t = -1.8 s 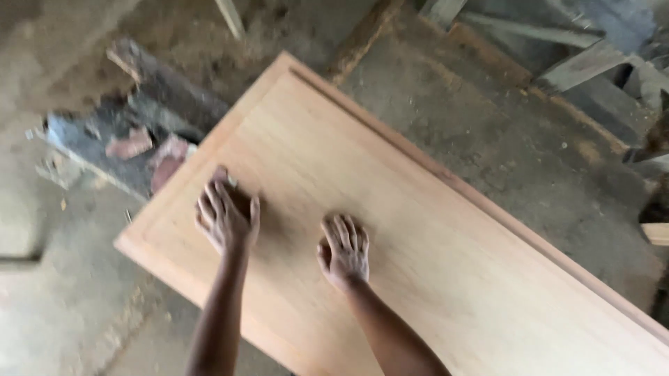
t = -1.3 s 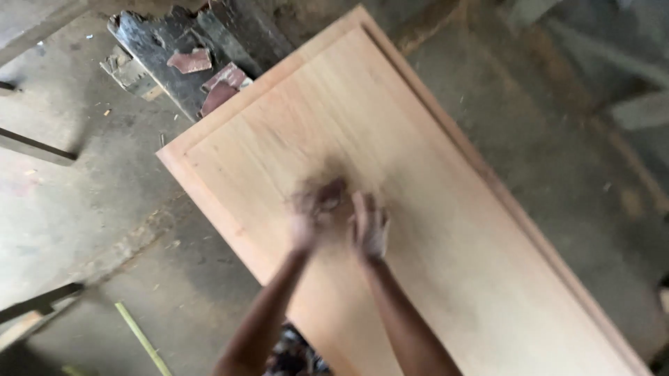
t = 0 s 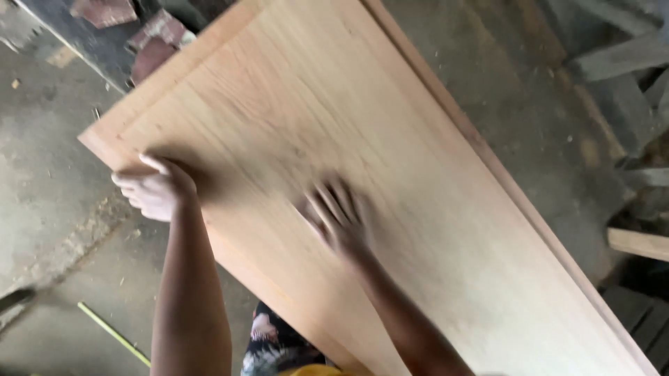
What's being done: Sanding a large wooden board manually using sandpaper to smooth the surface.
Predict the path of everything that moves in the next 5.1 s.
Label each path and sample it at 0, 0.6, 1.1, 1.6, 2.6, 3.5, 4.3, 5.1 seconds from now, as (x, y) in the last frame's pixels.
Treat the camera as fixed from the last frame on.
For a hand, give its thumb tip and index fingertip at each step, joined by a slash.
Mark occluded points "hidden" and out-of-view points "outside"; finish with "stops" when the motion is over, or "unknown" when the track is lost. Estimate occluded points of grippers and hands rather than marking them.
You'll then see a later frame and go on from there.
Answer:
maroon rectangular sandpaper piece: (326, 202) (364, 198) (288, 39) (255, 37) (365, 32) outside (441, 121) (383, 145)
left hand: (139, 155)/(114, 177) (132, 158)/(106, 181) (139, 157)/(111, 178) (133, 155)/(109, 180) (138, 160)/(116, 184) (140, 154)/(122, 180) (189, 159)/(150, 171) (191, 158)/(148, 173)
right hand: (312, 219)/(312, 193) (354, 219)/(357, 192) (265, 68)/(278, 32) (239, 67)/(245, 31) (350, 53)/(359, 20) (294, 27)/outside (423, 136)/(437, 112) (363, 162)/(375, 131)

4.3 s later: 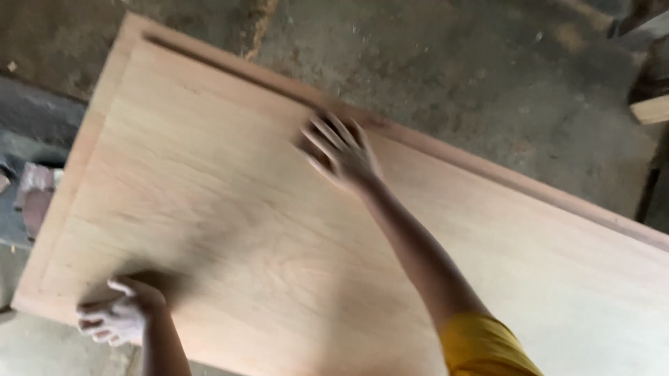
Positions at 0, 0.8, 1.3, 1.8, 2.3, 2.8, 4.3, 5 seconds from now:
maroon rectangular sandpaper piece: (317, 134) (272, 185) (299, 231) (307, 244) (289, 239) (294, 249) (260, 222) (301, 279)
right hand: (309, 155)/(305, 128) (263, 210)/(255, 178) (288, 252)/(280, 224) (302, 272)/(295, 246) (283, 266)/(277, 234) (288, 274)/(281, 246) (256, 250)/(249, 220) (298, 306)/(289, 279)

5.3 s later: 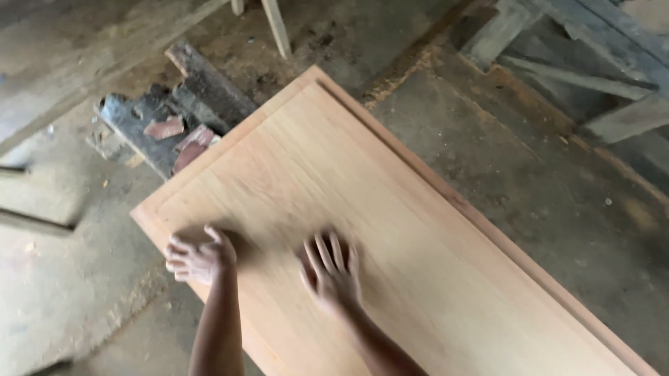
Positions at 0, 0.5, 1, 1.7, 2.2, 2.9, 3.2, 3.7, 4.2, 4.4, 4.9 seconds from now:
maroon rectangular sandpaper piece: (319, 249) (292, 292) (233, 207) (188, 202) (175, 195) (218, 209) (202, 197) (216, 189) (194, 197) (198, 213) (163, 190)
left hand: (206, 226)/(172, 239) (207, 226)/(170, 235) (279, 214)/(254, 189) (232, 199)/(194, 182) (219, 192)/(182, 178) (257, 214)/(223, 195) (244, 204)/(209, 185) (260, 202)/(224, 174) (241, 203)/(203, 181) (246, 215)/(206, 197) (238, 218)/(194, 203)
right hand: (304, 269)/(307, 242) (276, 314)/(274, 288) (335, 218)/(351, 200) (332, 216)/(342, 195) stops

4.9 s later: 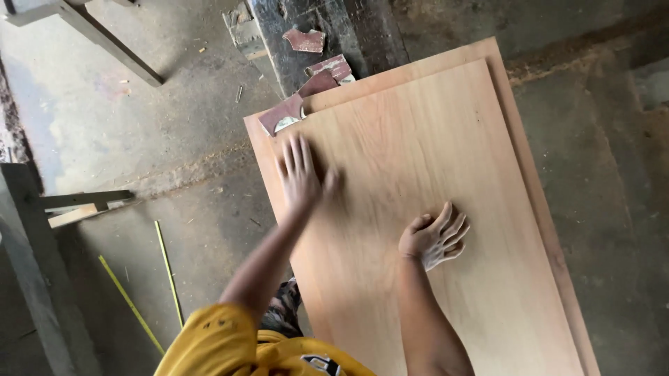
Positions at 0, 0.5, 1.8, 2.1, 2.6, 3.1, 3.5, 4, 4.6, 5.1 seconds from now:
maroon rectangular sandpaper piece: (282, 115) (282, 111) (337, 235) (310, 160) (307, 151) (299, 160) (309, 136) (330, 146) (343, 123) (311, 113)
left hand: (336, 174)/(304, 141) (286, 111)/(279, 104) (342, 279)/(340, 236) (335, 197)/(314, 158) (347, 176)/(314, 140) (337, 180)/(310, 148) (346, 163)/(319, 127) (366, 178)/(339, 137) (387, 157)/(354, 116) (352, 145)/(322, 107)

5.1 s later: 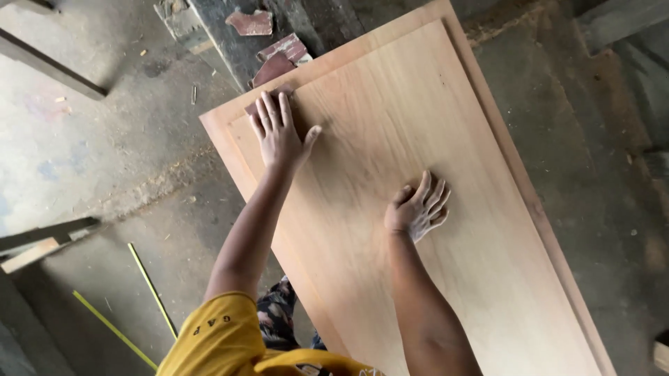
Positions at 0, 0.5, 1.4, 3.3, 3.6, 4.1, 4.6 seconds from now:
maroon rectangular sandpaper piece: (270, 102) (256, 127) (252, 134) (315, 170) (360, 246) (342, 167) (337, 122)
left hand: (320, 130)/(281, 95) (303, 162)/(268, 123) (299, 163)/(263, 128) (352, 196)/(330, 164) (395, 266)/(371, 234) (378, 188)/(350, 154) (378, 145)/(343, 114)
right hand: (407, 189)/(427, 173) (409, 189)/(428, 174) (408, 188)/(426, 173) (527, 264)/(548, 258) (545, 272)/(560, 269) (543, 272)/(561, 268) (539, 271)/(555, 266)

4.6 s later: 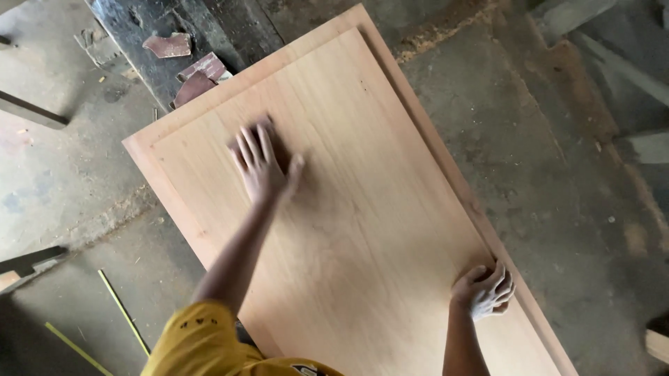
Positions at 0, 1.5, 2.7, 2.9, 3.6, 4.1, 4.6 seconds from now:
maroon rectangular sandpaper piece: (252, 136) (259, 109) (305, 159) (299, 122) (309, 67) (315, 55) (346, 44)
left hand: (299, 155)/(259, 127) (310, 128)/(266, 101) (349, 178)/(314, 143) (346, 151)/(309, 112) (359, 92)/(318, 64) (365, 78)/(325, 47) (392, 72)/(361, 35)

